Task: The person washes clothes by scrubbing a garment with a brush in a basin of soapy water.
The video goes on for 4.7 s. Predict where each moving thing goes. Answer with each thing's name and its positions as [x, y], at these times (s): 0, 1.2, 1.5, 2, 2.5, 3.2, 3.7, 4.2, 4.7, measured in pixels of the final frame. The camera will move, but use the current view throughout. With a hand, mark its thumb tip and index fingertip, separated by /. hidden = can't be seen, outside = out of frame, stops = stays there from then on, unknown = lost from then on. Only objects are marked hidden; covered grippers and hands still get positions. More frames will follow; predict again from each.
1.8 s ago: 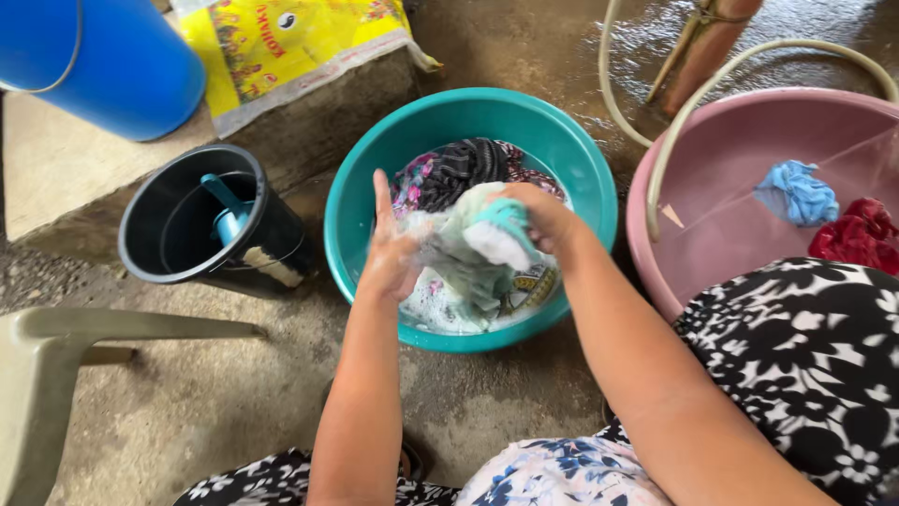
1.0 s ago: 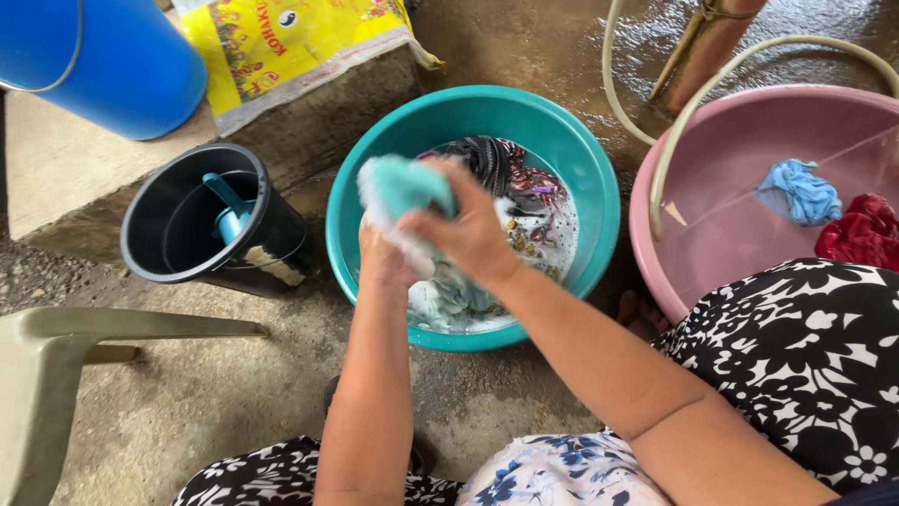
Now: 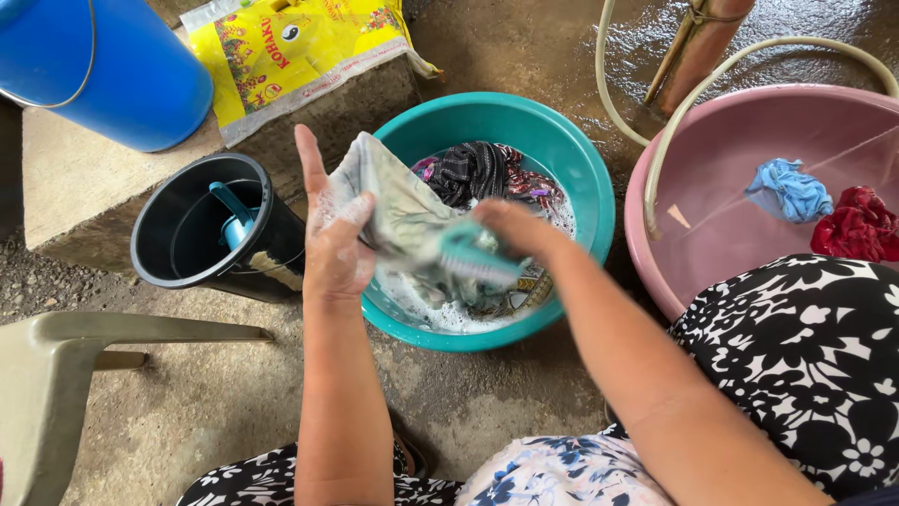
teal scrub brush with white bristles: [478, 256] [481, 82] [496, 187] [523, 47] outside [506, 112] [502, 102] [551, 30] [476, 146]
pale green patterned garment: [407, 222] [480, 256] [501, 283] [475, 235] [533, 202] [514, 230] [509, 210] [518, 168] [475, 255]
left hand: [365, 203]/[299, 126] [451, 103]/outside [476, 160]/[446, 77] [429, 177]/[415, 90] [326, 146]/[290, 76] [456, 104]/[448, 49] [471, 160]/[468, 115] [484, 241]/[459, 189] [426, 221]/[409, 197]
right hand: [480, 215]/[470, 215] [430, 10]/[434, 20] [457, 138]/[460, 147] outside outside/[435, 5] [444, 51]/[462, 59] [468, 36]/[464, 43] outside/[564, 4] [483, 118]/[491, 136]

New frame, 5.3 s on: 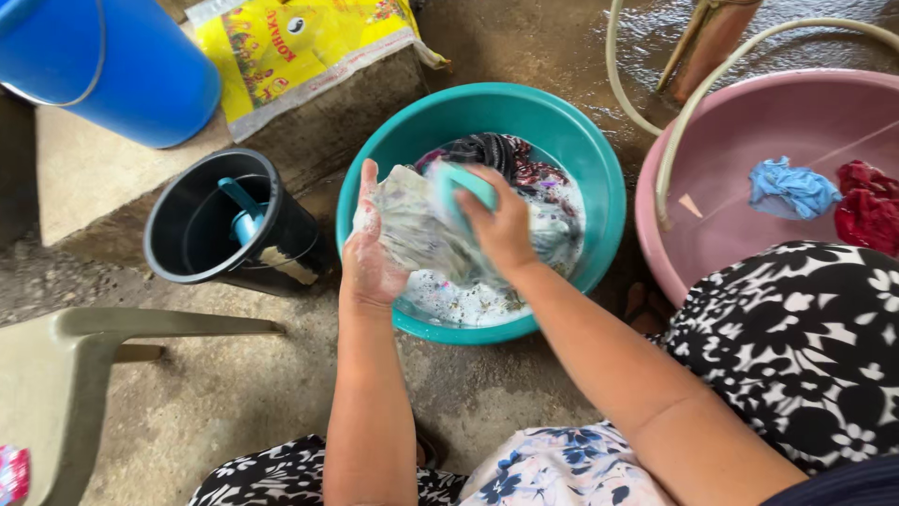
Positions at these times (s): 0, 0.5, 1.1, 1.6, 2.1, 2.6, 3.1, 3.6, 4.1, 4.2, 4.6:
teal scrub brush with white bristles: [461, 194] [486, 247] [477, 246] [523, 163] [404, 210] [450, 188] [474, 231] [451, 282] [454, 274] [458, 269] [463, 247]
pale green patterned garment: [428, 232] [398, 219] [369, 229] [430, 209] [510, 237] [440, 240] [418, 237] [421, 230] [439, 231] [447, 228] [465, 291]
left hand: [370, 206]/[373, 161] [305, 207]/[308, 154] [252, 218]/[250, 170] [314, 234]/[337, 201] [404, 211]/[417, 188] [405, 226]/[378, 177] [372, 224]/[346, 185] [397, 236]/[366, 179] [436, 232]/[395, 200] [442, 240]/[412, 197] [436, 221]/[447, 204]
right hand: [456, 193]/[465, 169] [479, 240]/[493, 228] [479, 212]/[470, 212] [556, 117]/[543, 118] [406, 236]/[423, 195] [439, 205]/[465, 178] [489, 212]/[492, 225] [436, 245]/[436, 237] [439, 231]/[443, 246] [443, 228]/[440, 241] [449, 214]/[446, 231]

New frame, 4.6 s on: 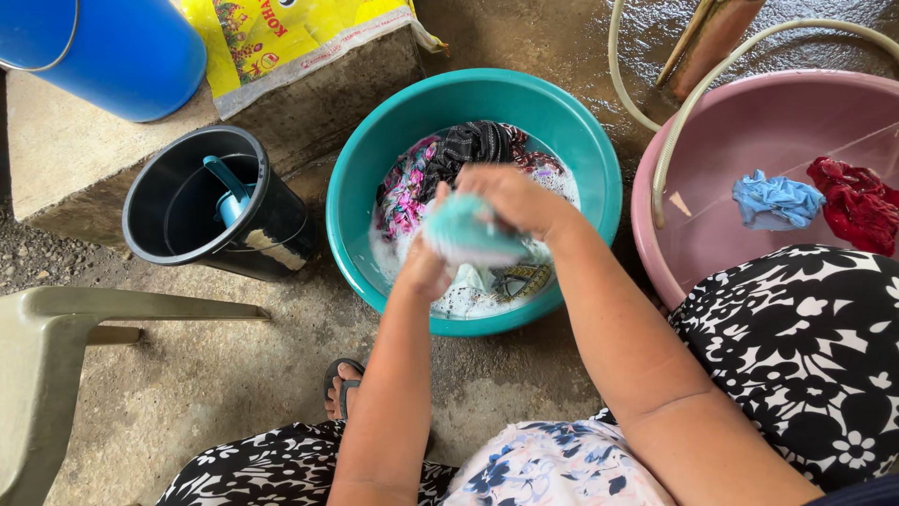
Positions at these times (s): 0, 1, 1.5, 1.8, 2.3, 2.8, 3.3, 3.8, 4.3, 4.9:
teal scrub brush with white bristles: [472, 232] [446, 209] [413, 182] [474, 236] [477, 259] [511, 226] [397, 232] [418, 185] [437, 190] [483, 227]
pale green patterned garment: [471, 278] [422, 197] [508, 214] [419, 211] [399, 217] [462, 242] [496, 229] [439, 244] [423, 232] [411, 231]
left hand: [442, 204]/[452, 186] [351, 190]/[381, 154] [368, 183]/[381, 145] [328, 184]/[348, 151] [310, 175]/[340, 140] [429, 231]/[377, 185] [375, 186]/[373, 156] [377, 192]/[359, 159] [376, 190]/[366, 161] [355, 179]/[342, 150]
right hand: [459, 197]/[454, 214] [436, 233]/[454, 210] [399, 220]/[417, 171] [473, 227]/[481, 228] [466, 226]/[458, 230] [513, 189]/[504, 200] [397, 270]/[412, 217] [426, 202]/[429, 165] [430, 202]/[448, 171] [500, 191]/[479, 203]

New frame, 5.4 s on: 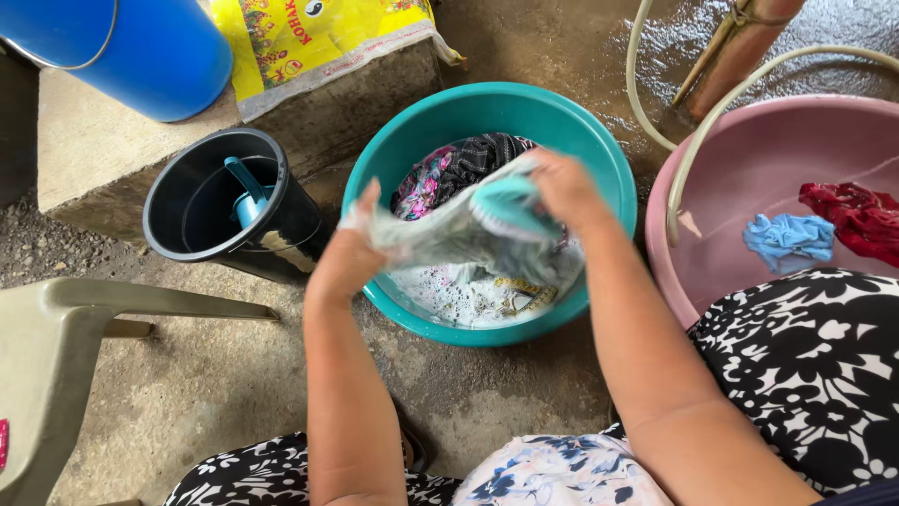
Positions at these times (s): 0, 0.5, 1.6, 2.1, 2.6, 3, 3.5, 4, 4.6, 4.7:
teal scrub brush with white bristles: [514, 209] [557, 159] [468, 221] [470, 251] [481, 261] [490, 242] [403, 204] [428, 158] [412, 171] [430, 182]
pale green patterned garment: [457, 232] [457, 205] [419, 240] [423, 238] [423, 222] [423, 207] [519, 238] [463, 247] [526, 229] [524, 227]
left hand: [396, 249]/[379, 186] [338, 208]/[333, 182] [369, 208]/[362, 179] [373, 202]/[368, 168] [388, 199]/[386, 149] [363, 194]/[355, 136] [405, 189]/[408, 156] [406, 184]/[406, 147] [405, 185]/[413, 144] [394, 178]/[408, 147]
right hand: [531, 177]/[510, 170] [597, 119]/[588, 103] [459, 216]/[477, 204] [476, 228]/[481, 235] [469, 217]/[454, 240] [483, 208]/[469, 210] [420, 219]/[438, 188] [430, 208]/[440, 192] [414, 220]/[423, 199] [422, 212]/[435, 195]

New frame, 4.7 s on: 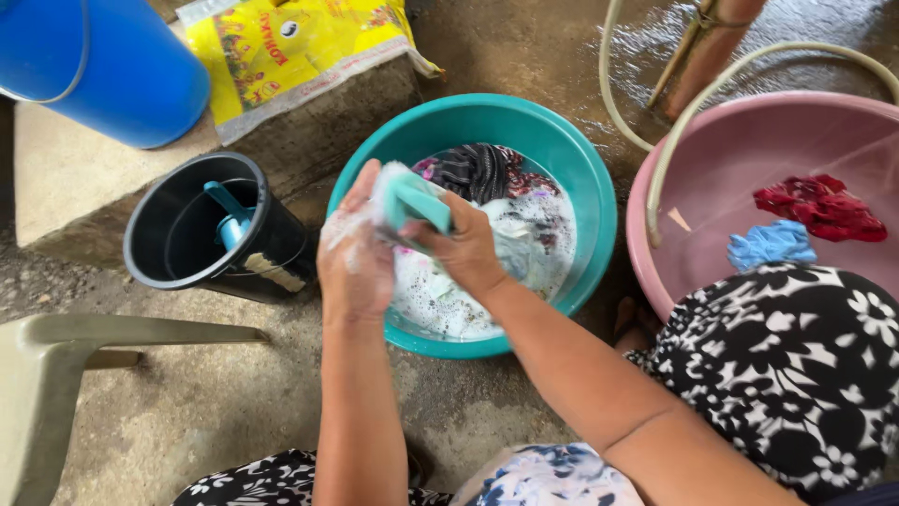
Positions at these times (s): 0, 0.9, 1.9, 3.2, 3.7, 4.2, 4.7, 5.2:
teal scrub brush with white bristles: [412, 202] [431, 179] [500, 53] [463, 243] [467, 276] [456, 275] [450, 281] [524, 213]
pale green patterned garment: [506, 242] [458, 270] [501, 210] [414, 232] [409, 242] [400, 241] [397, 231] [434, 242]
left hand: [375, 202]/[388, 170] [407, 224]/[376, 159] [505, 265]/[521, 224] [360, 212]/[352, 169] [336, 219]/[328, 174] [332, 217]/[324, 163] [363, 220]/[352, 161] [368, 259]/[366, 186]
right hand: [405, 232]/[418, 215] [421, 226]/[423, 195] [491, 73]/[502, 47] [448, 235]/[463, 227] [450, 265]/[469, 255] [444, 266]/[457, 260] [436, 246]/[426, 235] [535, 162]/[518, 160]

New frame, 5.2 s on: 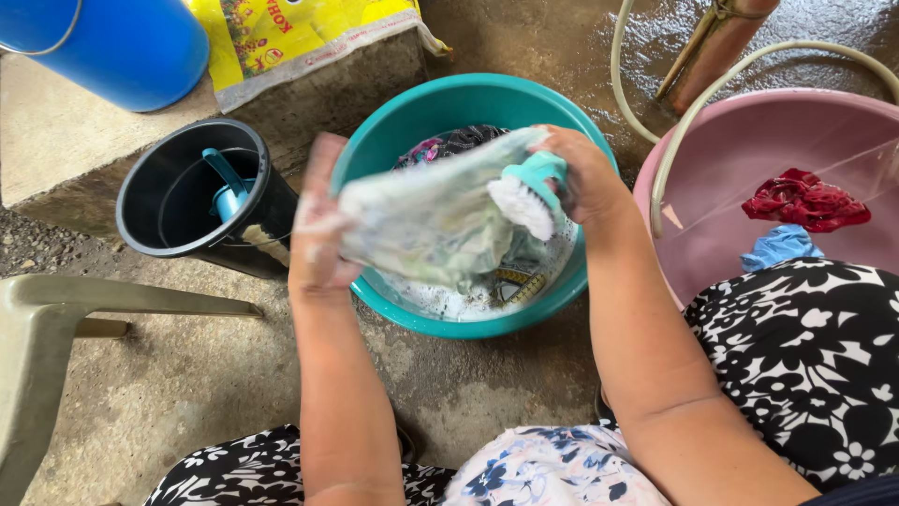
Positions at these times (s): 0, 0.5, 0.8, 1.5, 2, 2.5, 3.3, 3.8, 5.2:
teal scrub brush with white bristles: [530, 194] [533, 162] [409, 201] [446, 212] [433, 198] [460, 149] [501, 133] [527, 191] [471, 172]
pale green patterned garment: [438, 218] [468, 233] [519, 239] [511, 216] [517, 231] [460, 236] [499, 246] [501, 244] [492, 254]
left hand: [371, 230]/[371, 155] [416, 220]/[415, 183] [409, 177]/[422, 161] [393, 189]/[391, 152] [403, 185]/[401, 149] [410, 188]/[409, 151] [478, 253]/[456, 201] [496, 271]/[501, 263] [460, 220]/[460, 178]
right hand: [545, 142]/[527, 139] [570, 122]/[553, 130] [413, 222]/[435, 174] [432, 231]/[458, 189] [423, 223]/[449, 180] [432, 208]/[437, 191] [482, 175]/[486, 176] [514, 216]/[509, 218] [477, 215]/[480, 203]

